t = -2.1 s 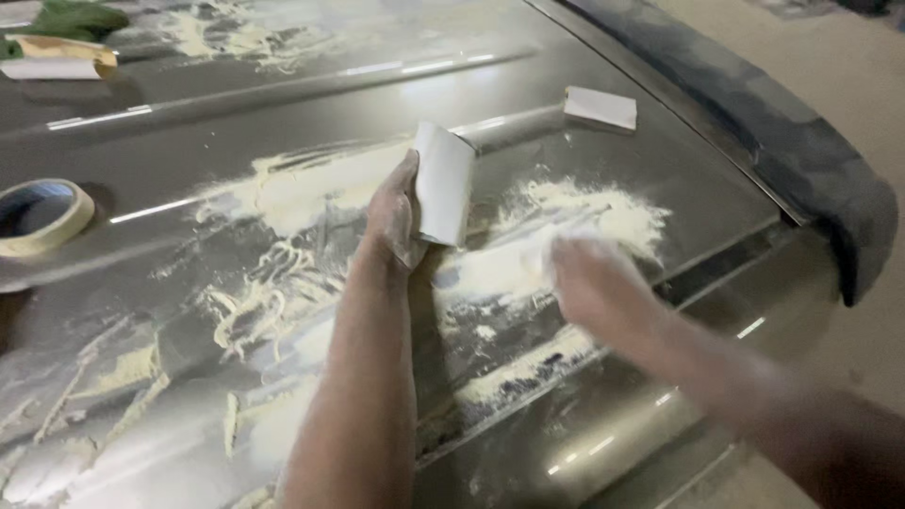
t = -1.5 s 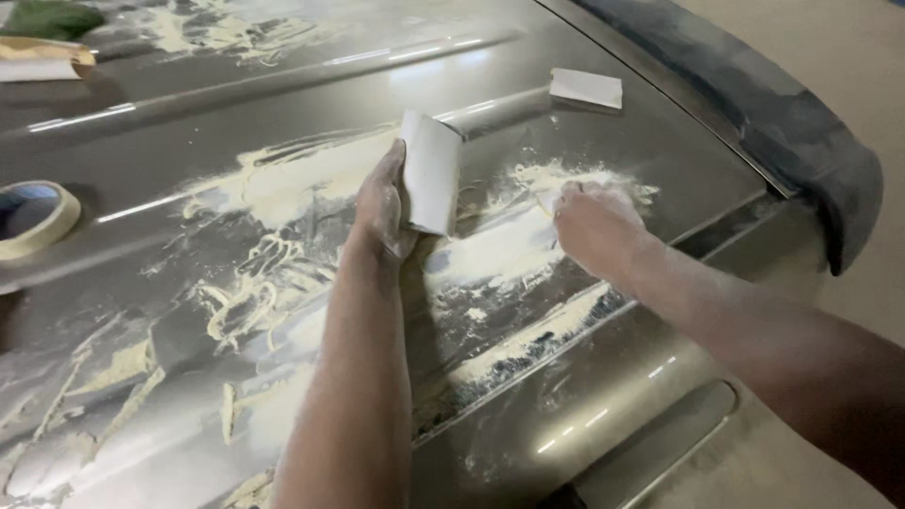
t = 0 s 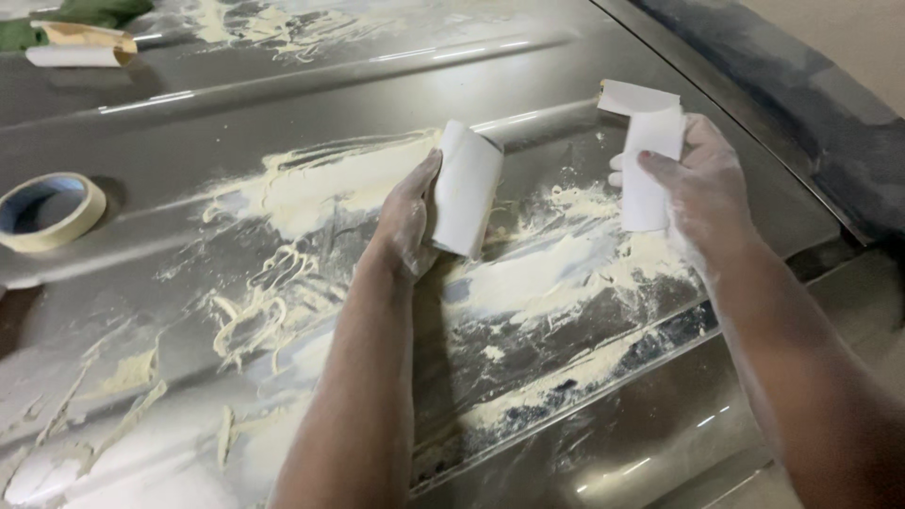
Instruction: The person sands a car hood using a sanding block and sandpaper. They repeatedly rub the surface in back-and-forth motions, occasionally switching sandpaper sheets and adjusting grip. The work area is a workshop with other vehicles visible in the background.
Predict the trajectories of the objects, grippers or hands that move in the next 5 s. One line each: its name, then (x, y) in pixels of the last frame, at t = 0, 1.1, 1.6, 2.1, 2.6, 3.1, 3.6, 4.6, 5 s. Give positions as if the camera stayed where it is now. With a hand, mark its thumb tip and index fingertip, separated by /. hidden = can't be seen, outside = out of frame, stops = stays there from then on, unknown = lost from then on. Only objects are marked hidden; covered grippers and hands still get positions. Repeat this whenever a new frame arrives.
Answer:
sanding block wrapped in sandpaper: (464, 189) (455, 208) (453, 200) stops
folded white sandpaper sheet: (651, 170) (630, 158) (571, 183) (573, 180) (569, 208) (560, 228) (566, 214) (564, 201) (558, 217)
left hand: (434, 149)/(466, 159) (422, 171)/(435, 172) (421, 164)/(436, 166) (424, 155)/(439, 156) (425, 158)/(435, 161) stops
right hand: (647, 148)/(651, 130) (628, 126)/(625, 107) (562, 197)/(560, 171) (561, 183)/(578, 144) (551, 221)/(560, 172) (583, 221)/(558, 223) (587, 206)/(575, 187) (609, 226)/(566, 204) (577, 220)/(563, 204)

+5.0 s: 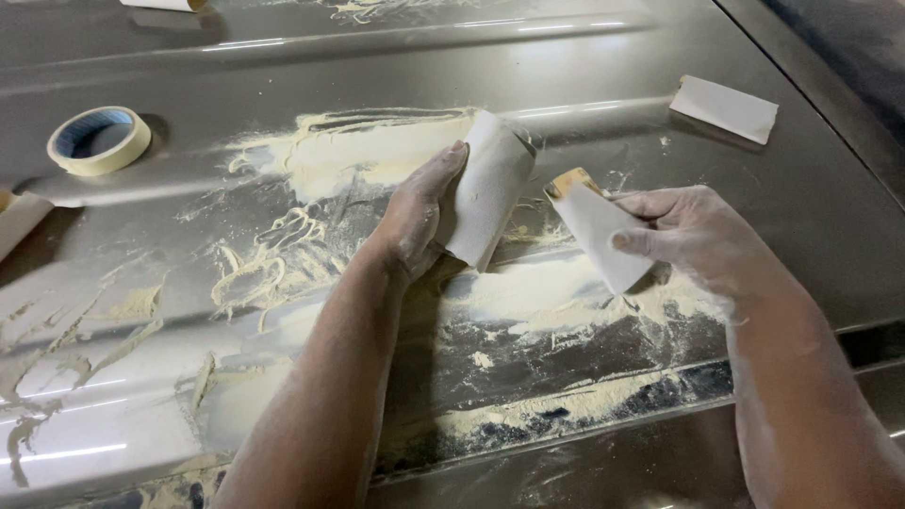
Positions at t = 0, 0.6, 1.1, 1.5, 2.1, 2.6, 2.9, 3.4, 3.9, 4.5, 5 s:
folded white sandpaper sheet: (601, 230) (602, 235) (619, 224) (669, 262) (584, 296) (638, 294) (640, 291) (638, 284) (653, 292) (650, 282) (598, 303)
left hand: (458, 147)/(477, 151) (461, 147)/(478, 151) (464, 144)/(482, 146) (468, 141)/(489, 146) (465, 144)/(489, 149) (463, 146)/(498, 153) (465, 149)/(499, 161) (465, 146)/(498, 153) (464, 155)/(499, 163) stops
right hand: (621, 238)/(610, 217) (607, 236)/(605, 202) (616, 228)/(621, 200) (653, 277)/(656, 241) (584, 293)/(576, 265) (614, 294)/(600, 266) (629, 299)/(608, 264) (633, 283)/(617, 267) (624, 290)/(616, 263) (638, 296)/(627, 267) (577, 308)/(579, 266)

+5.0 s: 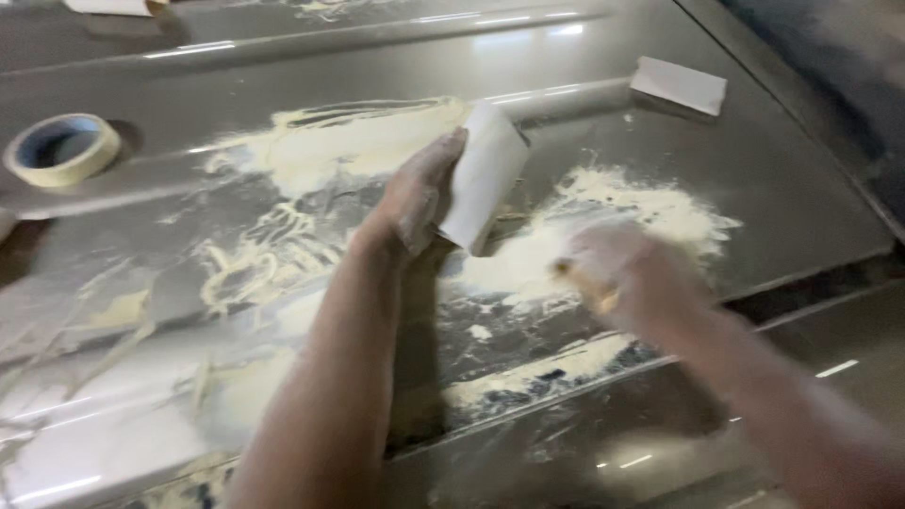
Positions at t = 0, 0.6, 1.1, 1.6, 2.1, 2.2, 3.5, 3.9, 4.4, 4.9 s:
sanding block wrapped in sandpaper: (484, 177) (478, 184) (485, 183) (483, 180) (454, 158) stops
folded white sandpaper sheet: (587, 271) (624, 249) (631, 253) (646, 273) (508, 300) (577, 208) (457, 289) (495, 322) (564, 318) (577, 316)
left hand: (457, 134)/(481, 144) (452, 141)/(479, 146) (458, 138)/(489, 144) (457, 137)/(487, 148) (419, 113)/(451, 120) (415, 118)/(441, 124) (414, 117)/(446, 127) (415, 114)/(446, 124) (414, 118)/(446, 130) (411, 120)/(441, 124)
right hand: (567, 279)/(566, 238) (610, 263)/(581, 224) (621, 271)/(611, 234) (645, 261)/(626, 254) (537, 298)/(502, 280) (569, 221)/(555, 189) (480, 296)/(452, 266) (491, 326)/(474, 287) (587, 323)/(552, 302) (604, 315)/(552, 293)

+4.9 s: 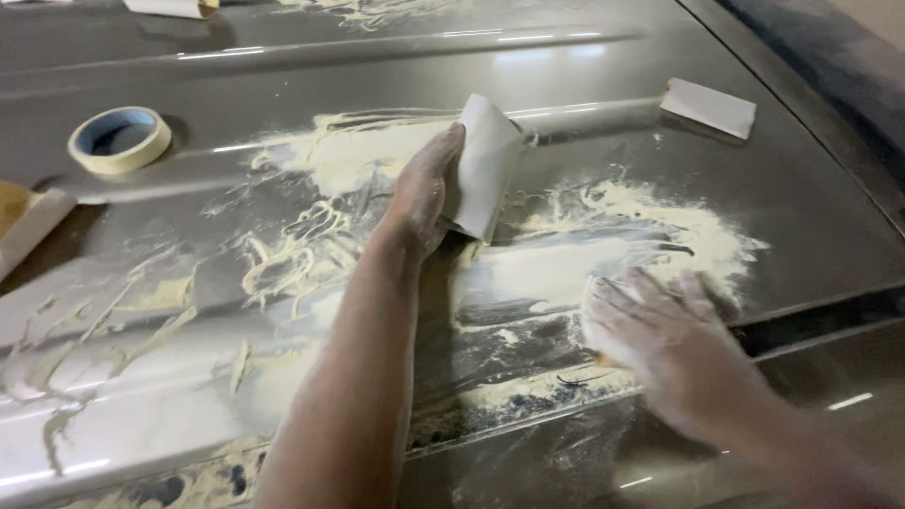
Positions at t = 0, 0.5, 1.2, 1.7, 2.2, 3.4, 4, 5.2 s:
sanding block wrapped in sandpaper: (485, 167) (490, 166) (486, 165) (483, 167) (485, 165) (492, 159) (475, 158) (462, 208)
folded white sandpaper sheet: (602, 328) (614, 319) (519, 305) (493, 308) (459, 311) (631, 206) (549, 259) (562, 157)
left hand: (450, 128)/(477, 134) (456, 126)/(484, 136) (457, 128)/(485, 136) (456, 125)/(487, 134) (454, 128)/(489, 138) (463, 128)/(479, 135) (452, 117)/(468, 124) (459, 205)/(438, 150)
right hand: (630, 329)/(578, 304) (619, 335)/(588, 297) (525, 337)/(503, 267) (542, 308)/(494, 259) (496, 295)/(473, 268) (628, 229)/(625, 208) (572, 270)/(552, 249) (578, 130)/(581, 134)

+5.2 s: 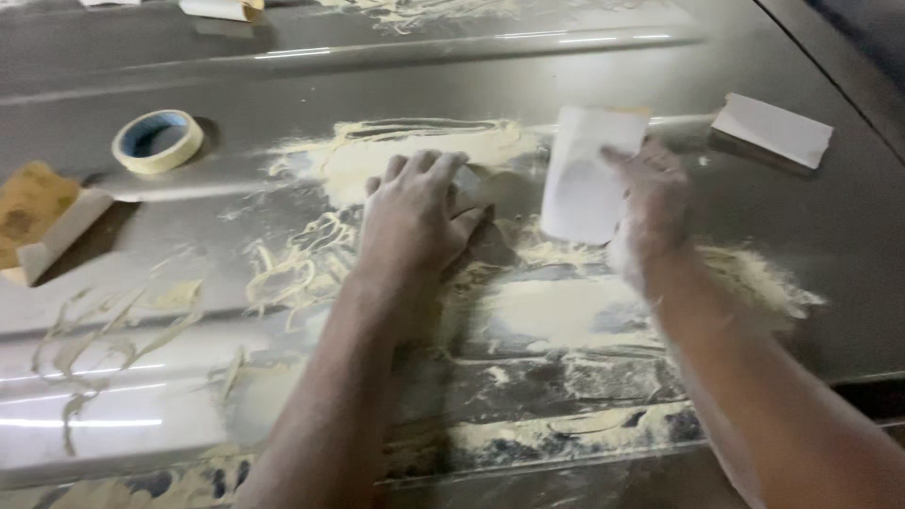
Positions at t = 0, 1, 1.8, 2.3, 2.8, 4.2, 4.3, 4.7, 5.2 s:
sanding block wrapped in sandpaper: (477, 223) (440, 203) stops
folded white sandpaper sheet: (591, 175) (504, 308) (547, 298) (551, 302) (496, 306) (513, 308) (544, 310) (514, 303) (530, 305)
left hand: (475, 220)/(457, 160) (485, 332)/(502, 287) (533, 326)/(540, 305) (544, 325)/(539, 299) (496, 353)/(498, 299) (490, 338)/(514, 302) (518, 333)/(535, 299) (515, 339)/(529, 302) (519, 330)/(536, 318)
right hand: (611, 147)/(615, 150) (601, 167)/(589, 166) (543, 190)/(546, 181) (548, 202)/(547, 192) (552, 210)/(545, 205) (551, 205)/(548, 187) (551, 213)/(551, 195) (534, 211)/(535, 196) (538, 219)/(539, 208)

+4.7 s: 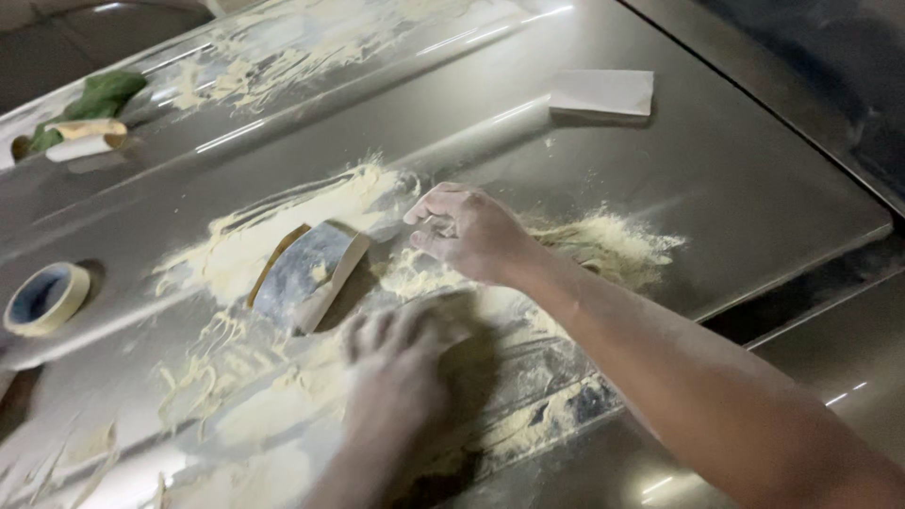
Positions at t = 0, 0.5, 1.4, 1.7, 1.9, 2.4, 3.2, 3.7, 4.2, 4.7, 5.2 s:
folded white sandpaper sheet: (431, 328) (452, 322) (384, 259) (428, 255) (464, 237) (481, 216) (477, 268) (493, 274) (475, 277) (427, 311) (428, 318)
left hand: (443, 361)/(444, 322) (447, 350)/(462, 332) (359, 250)/(347, 231) (403, 249)/(392, 236) (404, 239)/(440, 244) (477, 238)/(463, 223) (375, 211)/(327, 199) (377, 258)/(325, 211) (382, 251)/(335, 210) (385, 251)/(336, 208) (382, 259)/(340, 214)
right hand: (415, 239)/(415, 223) (420, 245)/(422, 233) (448, 246)/(430, 237) (465, 257)/(450, 230) (473, 215)/(469, 212) (490, 232)/(491, 195) (483, 263)/(480, 264) (497, 276)/(482, 273) (488, 282)/(475, 287) (455, 296)/(427, 290) (437, 321)/(422, 309)

